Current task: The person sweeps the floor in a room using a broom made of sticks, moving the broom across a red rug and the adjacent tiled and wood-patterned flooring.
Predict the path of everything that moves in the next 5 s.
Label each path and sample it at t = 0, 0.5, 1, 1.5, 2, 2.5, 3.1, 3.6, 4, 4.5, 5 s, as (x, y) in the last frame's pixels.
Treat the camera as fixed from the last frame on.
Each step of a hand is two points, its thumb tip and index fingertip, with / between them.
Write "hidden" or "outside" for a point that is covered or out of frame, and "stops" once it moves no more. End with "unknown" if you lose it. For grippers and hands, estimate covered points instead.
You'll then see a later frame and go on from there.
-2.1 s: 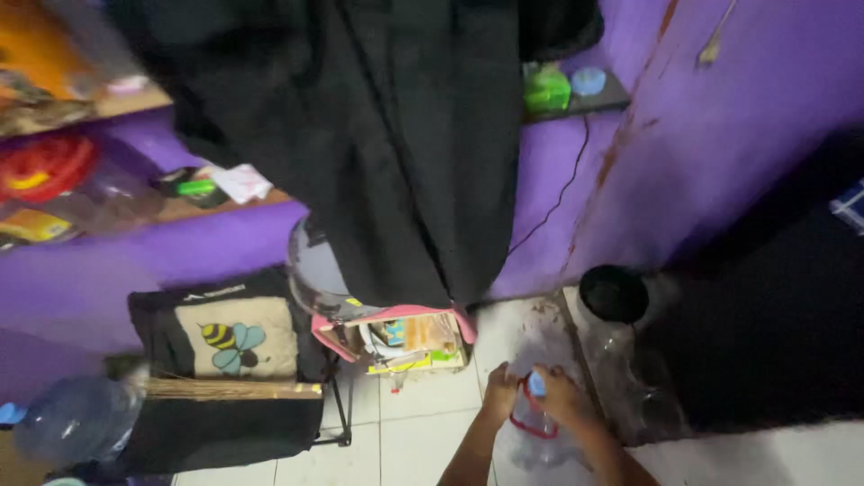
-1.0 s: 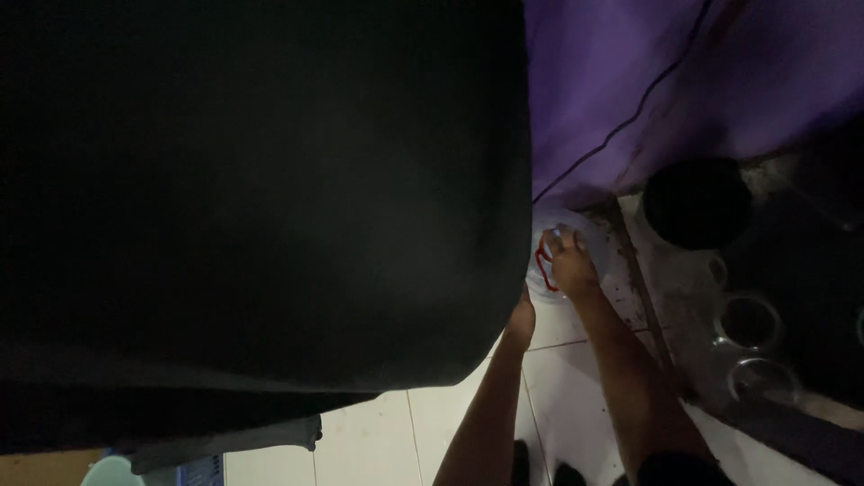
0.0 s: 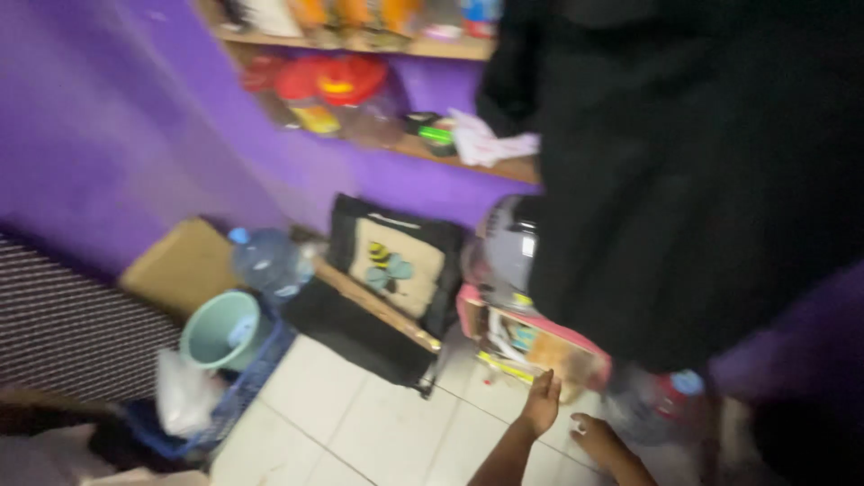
stick broom: (371, 305) (371, 305) (366, 302) (376, 303) (338, 309) (99, 324) outside outside outside outside outside
left hand: (557, 368)/(551, 360) (372, 341)/(373, 337) (343, 341)/(345, 341) (347, 347)/(349, 352) (296, 343)/(300, 343) (109, 446)/(111, 447) outside outside outside outside outside
right hand: (564, 427)/(566, 407) (423, 369)/(424, 341) (394, 343)/(403, 313) (427, 352)/(429, 321) (384, 355)/(390, 331) (213, 373)/(212, 340) outside outside outside outside outside

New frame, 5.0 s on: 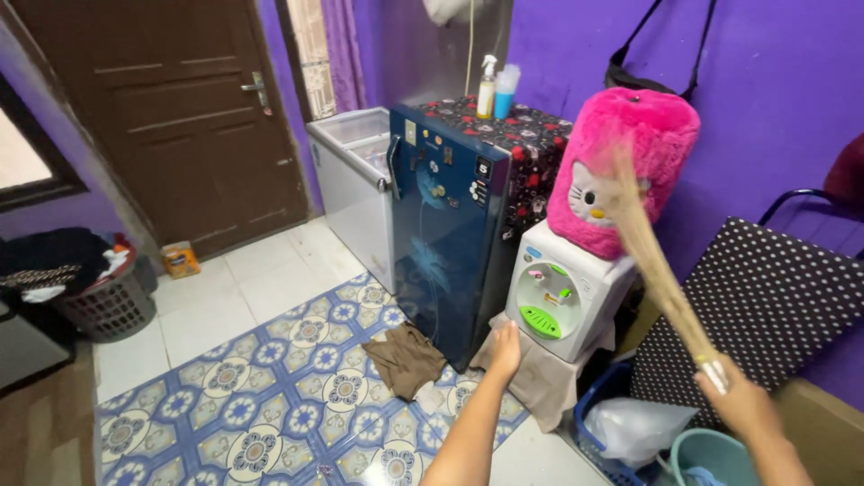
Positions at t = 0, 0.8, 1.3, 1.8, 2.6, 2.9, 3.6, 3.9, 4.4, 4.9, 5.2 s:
stick broom: (661, 277) (641, 352) (738, 200) (754, 126) (767, 99) (751, 90) (742, 97) (729, 97) (734, 104) (678, 235) (612, 299)
left hand: (515, 318)/(512, 313) (531, 308)/(530, 305) (539, 245)/(542, 243) (569, 176)/(568, 170) (580, 130)/(576, 128) (578, 126)/(577, 126) (575, 127)/(577, 129) (575, 123)/(572, 124) (584, 125)/(576, 126) (560, 211)/(557, 209) (552, 230)/(547, 229)
right hand: (696, 373)/(713, 349) (629, 392)/(623, 406) (650, 307)/(663, 307) (661, 208)/(676, 207) (697, 153)/(710, 151) (694, 155)/(705, 152) (681, 164)/(693, 161) (682, 165)/(697, 163) (682, 172)/(699, 171) (627, 297)/(640, 300) (587, 328)/(606, 329)

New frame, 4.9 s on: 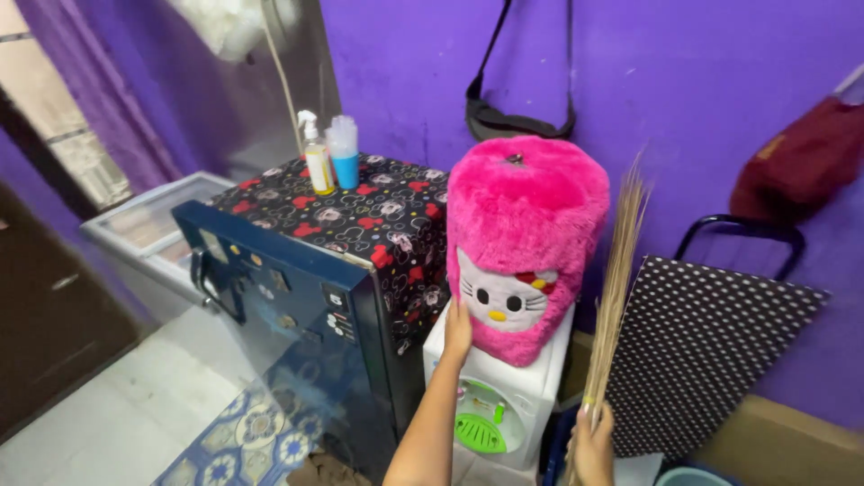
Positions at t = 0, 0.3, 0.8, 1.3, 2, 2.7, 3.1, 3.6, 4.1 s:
stick broom: (612, 304) (563, 413) (596, 426) outside outside outside hidden hidden hidden
left hand: (462, 302)/(458, 293) (461, 334)/(454, 327) (459, 373)/(452, 360) (381, 466)/(374, 451) outside unknown
right hand: (582, 410)/(594, 400) (549, 473)/(570, 457) (571, 480)/(588, 478) outside outside outside outside unknown

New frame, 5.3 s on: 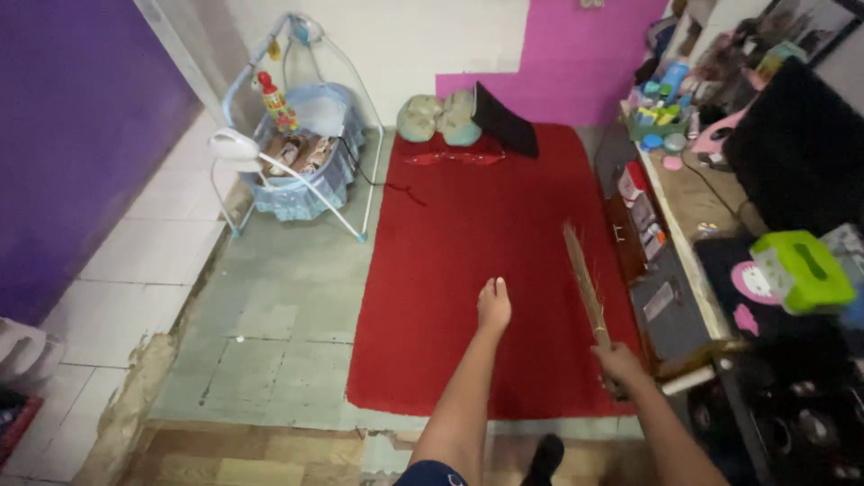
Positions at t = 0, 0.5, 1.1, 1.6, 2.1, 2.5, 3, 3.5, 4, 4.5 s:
stick broom: (589, 300) (592, 227) (681, 209) (660, 214) (640, 219) (662, 217) (648, 212) (654, 200) (662, 203) (693, 198)
left hand: (498, 280)/(489, 279) (510, 216)/(500, 221) (552, 172)/(543, 178) (581, 167)/(572, 176) (592, 175)/(582, 184) (612, 170)/(600, 179) (615, 168)/(603, 177) (618, 167)/(606, 175) (626, 171)/(615, 178) (612, 168)/(601, 176)
right hand: (592, 347)/(596, 352) (597, 257)/(598, 265) (650, 236)/(652, 242) (643, 244)/(646, 255) (636, 235)/(634, 245) (661, 243)/(656, 254) (661, 235)/(656, 245) (665, 237)/(662, 243) (663, 232)/(655, 244) (688, 214)/(692, 235)

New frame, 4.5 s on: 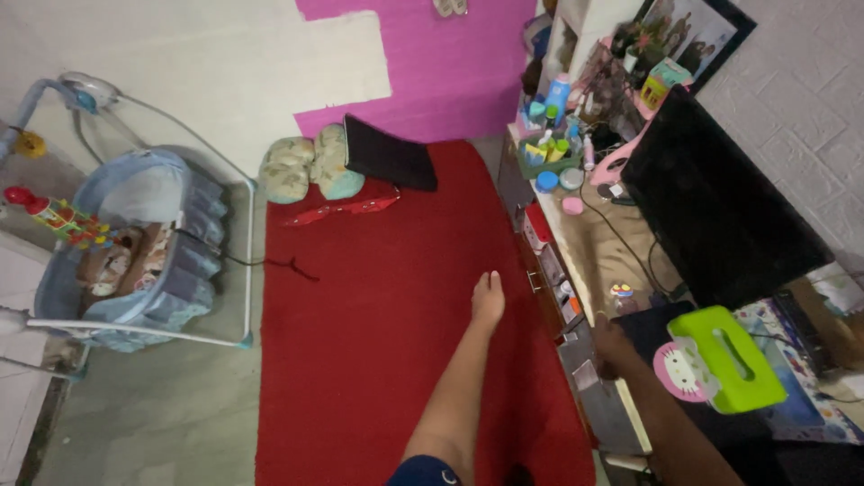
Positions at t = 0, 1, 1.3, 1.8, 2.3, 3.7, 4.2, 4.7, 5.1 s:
stick broom: (594, 283) (528, 277) (533, 297) (521, 290) (507, 277) (484, 228) (464, 241) (498, 228) (369, 274)
left hand: (493, 273)/(485, 272) (464, 266)/(460, 267) (459, 270)/(455, 272) (428, 274)/(424, 275) (422, 280)/(420, 282) (512, 267)/(508, 268) (493, 265)/(490, 270) (449, 268)/(438, 281) (396, 269)/(385, 276)
right hand: (592, 310)/(600, 328) (552, 318)/(554, 316) (541, 336)/(551, 344) (524, 309)/(537, 322) (502, 296)/(508, 316) (533, 247)/(537, 246) (505, 282)/(501, 281) (495, 256)/(499, 258) (434, 297)/(433, 297)

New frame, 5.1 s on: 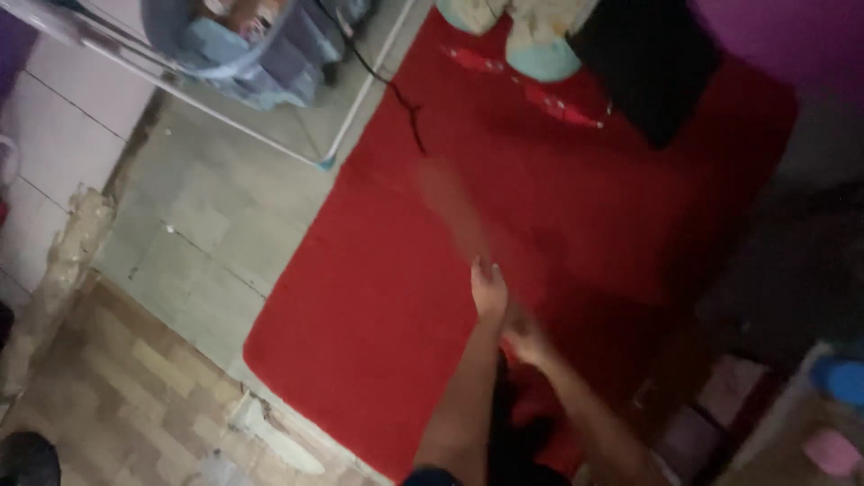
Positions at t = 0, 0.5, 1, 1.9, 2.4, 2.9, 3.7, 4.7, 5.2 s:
stick broom: (466, 229) (405, 229) (492, 212) (468, 310) (520, 281) (861, 117) (779, 134) (803, 162) (815, 176)
left hand: (494, 264)/(477, 255) (444, 259)/(428, 254) (455, 255)/(439, 253) (502, 225)/(483, 226) (525, 210)/(503, 209) (645, 183)/(618, 181) (669, 197)/(644, 194) (669, 208)/(646, 205) (665, 208)/(641, 206)
right hand: (507, 327)/(508, 319) (473, 301)/(477, 299) (519, 266)/(519, 260) (542, 291)/(548, 296) (595, 274)/(601, 281) (801, 170)/(810, 175) (748, 191)/(753, 193) (814, 182)/(817, 184) (788, 200)/(780, 196)

